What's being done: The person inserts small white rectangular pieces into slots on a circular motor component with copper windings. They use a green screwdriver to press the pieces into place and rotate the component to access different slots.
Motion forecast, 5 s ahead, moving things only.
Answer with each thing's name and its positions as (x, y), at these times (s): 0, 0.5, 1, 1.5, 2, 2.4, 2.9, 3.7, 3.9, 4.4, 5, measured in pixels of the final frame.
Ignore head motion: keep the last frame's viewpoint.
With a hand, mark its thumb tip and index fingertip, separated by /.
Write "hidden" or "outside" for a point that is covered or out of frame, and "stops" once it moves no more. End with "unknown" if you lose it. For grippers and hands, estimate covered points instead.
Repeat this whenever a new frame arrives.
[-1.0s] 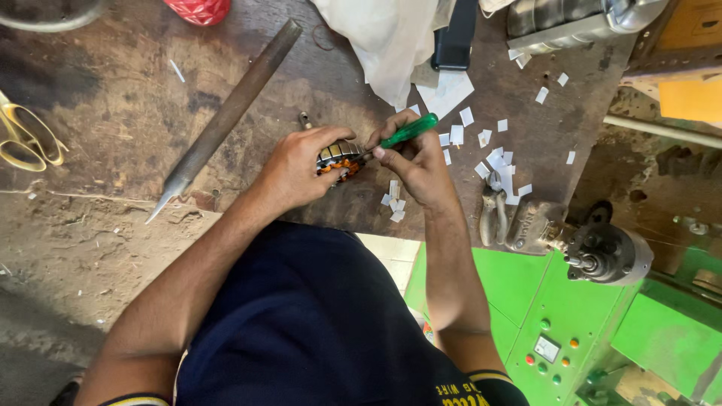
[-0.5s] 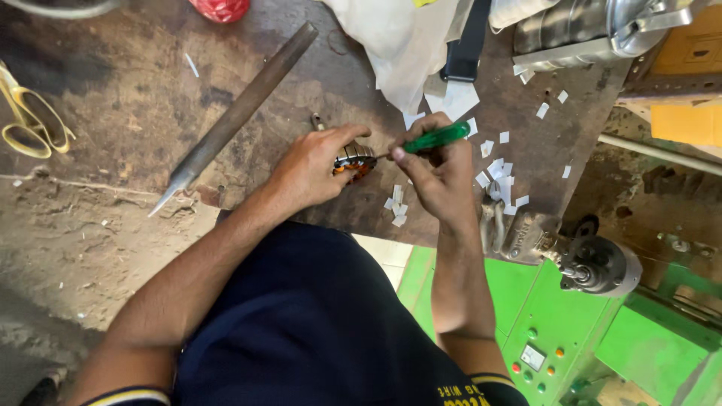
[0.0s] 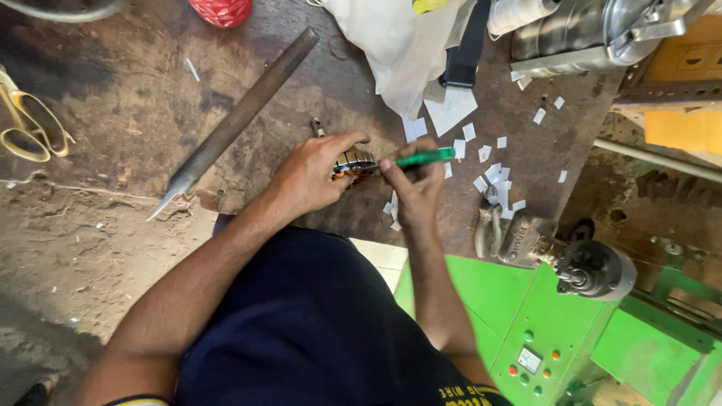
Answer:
circular motor stator with copper windings: (354, 166) (352, 170) (344, 167) (340, 172) stops
green-handled screwdriver: (413, 160) (461, 176) (459, 176) (443, 194) (443, 194) (443, 194) (443, 194) (443, 194) (443, 194) (451, 194) (426, 163)
small white rectangular piece: hidden (417, 184) (417, 184) (372, 184) (356, 178) (356, 179) (359, 181) hidden hidden hidden hidden
left hand: (351, 177)/(365, 135) (355, 175)/(357, 143) (346, 173)/(349, 155) (342, 180)/(345, 160) (343, 181)/(344, 162) (345, 182)/(346, 165) (339, 184)/(347, 166) (338, 188)/(349, 167) (345, 183)/(353, 165) (351, 184)/(344, 156) (340, 186)/(344, 154)
right hand: (380, 160)/(400, 153) (444, 191)/(455, 178) (434, 190)/(440, 181) (383, 188)/(383, 182) (361, 181)/(363, 177) (367, 186)/(359, 178) (359, 183)/(358, 172) (360, 179)/(382, 135) (367, 178)/(383, 141) (444, 203)/(464, 182) (422, 162)/(427, 149)

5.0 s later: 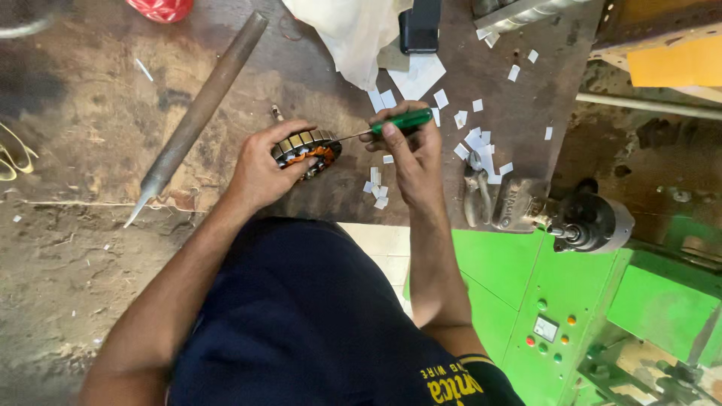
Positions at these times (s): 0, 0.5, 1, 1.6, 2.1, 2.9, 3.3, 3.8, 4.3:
green-handled screwdriver: (389, 126) (322, 123) (349, 106) (392, 134) (456, 164) (437, 177) stops
small white rectangular piece: (388, 159) (388, 159) (388, 159) (388, 159) (388, 159) (338, 159) (329, 158) stops
left hand: (310, 163)/(310, 130) (311, 162)/(313, 128) (310, 163)/(313, 130) (311, 161)/(309, 132) (311, 159)/(304, 135) (303, 164)/(295, 144) (305, 166)/(298, 150) stops
right hand: (387, 126)/(392, 112) (322, 132)/(329, 111) (337, 110)/(349, 95) (390, 133)/(400, 125) (438, 165)/(449, 153) (336, 157)/(330, 149) (338, 163)/(327, 156) (335, 166)/(323, 160) (326, 166)/(314, 161)

